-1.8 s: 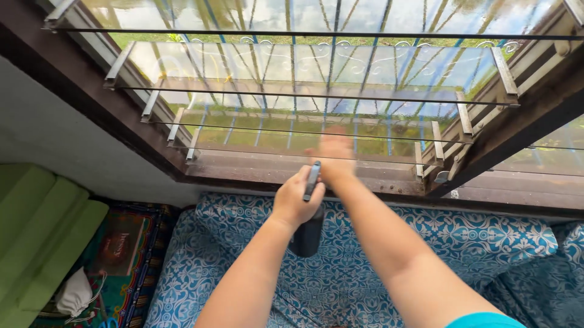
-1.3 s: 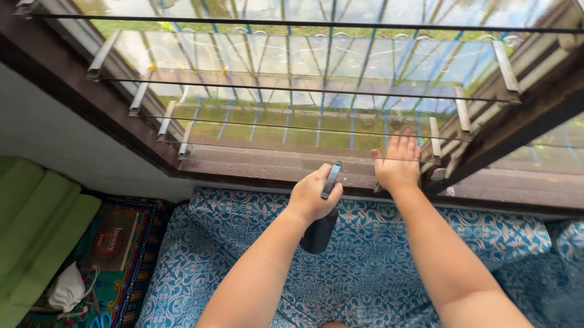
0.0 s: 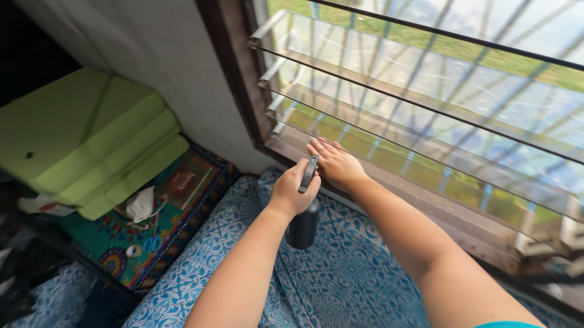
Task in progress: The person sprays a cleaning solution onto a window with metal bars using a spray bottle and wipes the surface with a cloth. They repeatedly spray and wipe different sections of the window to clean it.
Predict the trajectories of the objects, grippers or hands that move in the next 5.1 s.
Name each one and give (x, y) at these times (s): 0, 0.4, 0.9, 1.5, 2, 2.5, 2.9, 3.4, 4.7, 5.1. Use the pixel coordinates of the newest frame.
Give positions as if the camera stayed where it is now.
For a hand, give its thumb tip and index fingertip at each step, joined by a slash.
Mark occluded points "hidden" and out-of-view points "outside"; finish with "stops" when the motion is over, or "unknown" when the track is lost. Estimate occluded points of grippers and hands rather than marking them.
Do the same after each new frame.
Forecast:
black spray bottle: (303, 221) (362, 248) (382, 256) (363, 261) (405, 276) (342, 249) (282, 241) (312, 243) (440, 274) (511, 297)
dark gray cloth: (334, 148) (452, 240) (417, 246) (405, 200) (468, 230) (358, 170) (295, 146) (402, 204) (453, 243) outside
left hand: (317, 177)/(313, 171) (391, 207)/(386, 202) (413, 215)/(408, 208) (395, 220)/(390, 211) (443, 239)/(438, 231) (368, 203)/(364, 186) (303, 188)/(296, 184) (331, 195)/(328, 187) (498, 229)/(489, 216) outside
right hand: (315, 172)/(310, 145) (447, 202)/(472, 184) (455, 242)/(433, 230) (441, 208)/(423, 185) (495, 246)/(492, 220) (378, 179)/(364, 162) (312, 147)/(293, 142) (422, 193)/(403, 183) (478, 231)/(473, 221) outside

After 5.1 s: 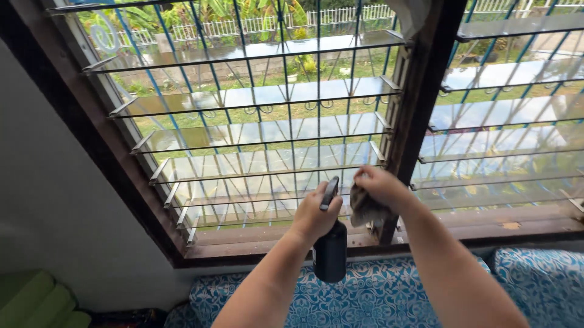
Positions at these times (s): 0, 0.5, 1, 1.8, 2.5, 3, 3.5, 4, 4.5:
black spray bottle: (330, 250) (336, 248) (316, 231) (319, 223) (408, 223) (382, 205) (334, 141) (334, 105) (306, 140)
dark gray cloth: (367, 206) (367, 150) (319, 50) (349, 61) (436, 129) (426, 110) stops
off-white cloth: (411, 15) (411, 15) (411, 15) (411, 15) (411, 15) (411, 15) outside outside (355, 26)
left hand: (339, 197)/(333, 194) (346, 192)/(341, 188) (323, 172)/(319, 168) (328, 164)/(324, 160) (426, 172)/(416, 166) (397, 152)/(392, 142) (343, 76)/(336, 71) (342, 26)/(337, 23) (312, 69)/(306, 63)
right hand: (358, 182)/(354, 182) (381, 131)/(383, 120) (343, 28)/(336, 19) (386, 53)/(375, 40) (448, 118)/(445, 109) (431, 16)/(432, 22) outside outside (326, 5)/(344, 4)

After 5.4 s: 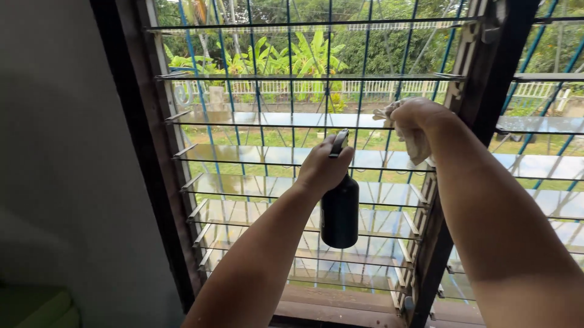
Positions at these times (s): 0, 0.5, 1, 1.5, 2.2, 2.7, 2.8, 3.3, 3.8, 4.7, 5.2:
black spray bottle: (339, 210) (270, 200) (186, 216) (152, 237) (223, 226) (314, 221) (323, 221) (329, 214) (316, 212) (314, 215) (287, 211)
off-white cloth: (410, 132) (325, 129) (235, 125) (177, 125) (232, 126) (401, 132) (406, 132) (402, 194) (350, 156) (412, 160) (367, 155)
left hand: (348, 147)/(342, 139) (273, 140)/(268, 136) (183, 150)/(172, 141) (145, 163)/(139, 159) (222, 158)/(213, 152) (325, 158)/(313, 151) (335, 158)/(320, 147) (342, 152)/(329, 147) (333, 148)/(320, 137) (328, 151)/(322, 135) (297, 150)/(292, 135)
right hand: (404, 128)/(402, 127) (308, 115)/(316, 119) (198, 114)/(210, 118) (152, 121)/(159, 115) (258, 143)/(247, 138) (403, 144)/(402, 130) (410, 142)/(411, 129) (416, 168)/(413, 169) (354, 129)/(347, 133) (438, 134)/(423, 133) (390, 126)/(373, 128)

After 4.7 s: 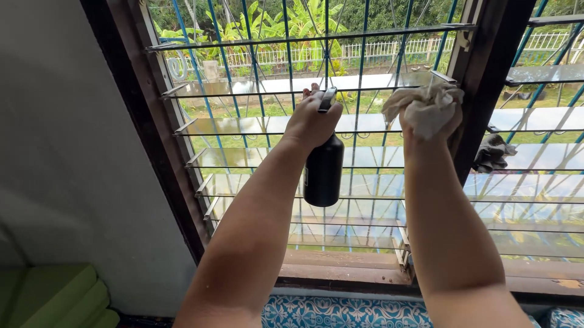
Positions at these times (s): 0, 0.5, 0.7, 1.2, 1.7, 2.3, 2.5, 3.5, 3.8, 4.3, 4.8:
black spray bottle: (323, 169) (296, 166) (258, 167) (185, 211) (181, 220) (272, 202) (316, 204) (341, 214) (324, 208) (315, 208) (270, 204)
off-white cloth: (426, 108) (382, 102) (327, 99) (205, 102) (210, 110) (410, 118) (451, 132) (416, 143) (367, 150) (409, 138) (305, 142)
left hand: (337, 102)/(331, 87) (305, 103)/(299, 88) (262, 101)/(256, 87) (180, 135)/(162, 115) (172, 148)/(149, 129) (277, 139)/(267, 123) (329, 143)/(322, 125) (357, 163)/(348, 144) (335, 157)/(327, 140) (322, 157)/(317, 139) (269, 150)/(263, 131)
right hand: (455, 80)/(439, 80) (404, 73)/(385, 75) (343, 69)/(325, 73) (220, 72)/(200, 78) (224, 89)/(203, 100) (439, 102)/(401, 107) (481, 123)/(446, 120) (401, 127)/(408, 129) (338, 127)/(344, 129) (398, 125)/(412, 123) (284, 129)/(289, 126)

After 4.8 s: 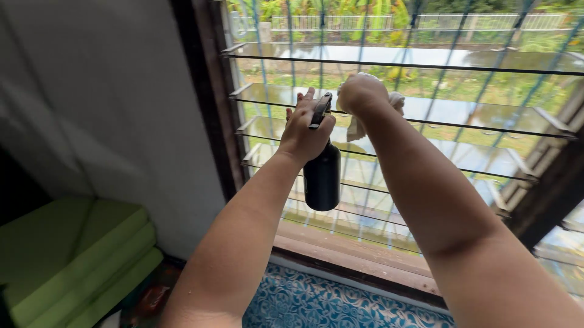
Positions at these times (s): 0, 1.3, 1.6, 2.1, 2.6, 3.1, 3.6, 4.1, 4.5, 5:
black spray bottle: (322, 175) (255, 185) (281, 185) (358, 196) (383, 200) (373, 197) (352, 191) (359, 198) (364, 195) (357, 197)
off-white cloth: (367, 115) (260, 81) (309, 88) (444, 110) (536, 121) (425, 159) (388, 136) (444, 139) (499, 150) (411, 138)
left hand: (330, 117)/(326, 96) (249, 120)/(236, 103) (284, 122)/(271, 106) (376, 137)/(368, 117) (406, 141)/(394, 125) (402, 141)/(393, 124) (381, 136)/(376, 112) (384, 140)/(381, 120) (386, 140)/(378, 117) (380, 137)/(380, 117)
right hand: (346, 98)/(351, 95) (268, 101)/(254, 95) (323, 110)/(310, 107) (450, 135)/(437, 117) (540, 140)/(539, 124) (433, 138)/(427, 134) (381, 111)/(373, 109) (468, 109)/(457, 106) (535, 136)/(520, 127) (433, 125)/(417, 120)

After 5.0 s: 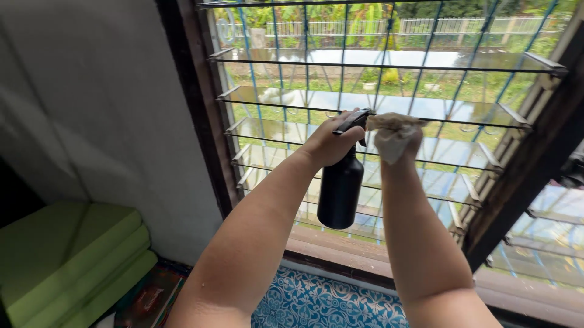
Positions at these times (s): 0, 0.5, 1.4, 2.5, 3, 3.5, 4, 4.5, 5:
black spray bottle: (340, 190) (260, 188) (259, 190) (325, 191) (283, 194) (238, 209) (297, 197) (362, 196) (363, 199)
off-white cloth: (394, 133) (285, 108) (317, 119) (473, 124) (362, 94) (240, 80) (360, 97) (540, 133) (481, 172)
left hand: (360, 130)/(361, 111) (264, 126)/(269, 120) (263, 130)/(265, 125) (338, 139)/(337, 116) (292, 141)/(288, 118) (234, 153)/(221, 126) (308, 143)/(303, 120) (384, 147)/(376, 132) (386, 152)/(378, 138)
right hand: (414, 120)/(399, 115) (295, 84)/(285, 85) (319, 123)/(306, 130) (466, 108)/(469, 95) (319, 97)/(321, 89) (230, 95)/(220, 91) (364, 124)/(356, 114) (538, 150)/(539, 137) (463, 157)/(474, 144)

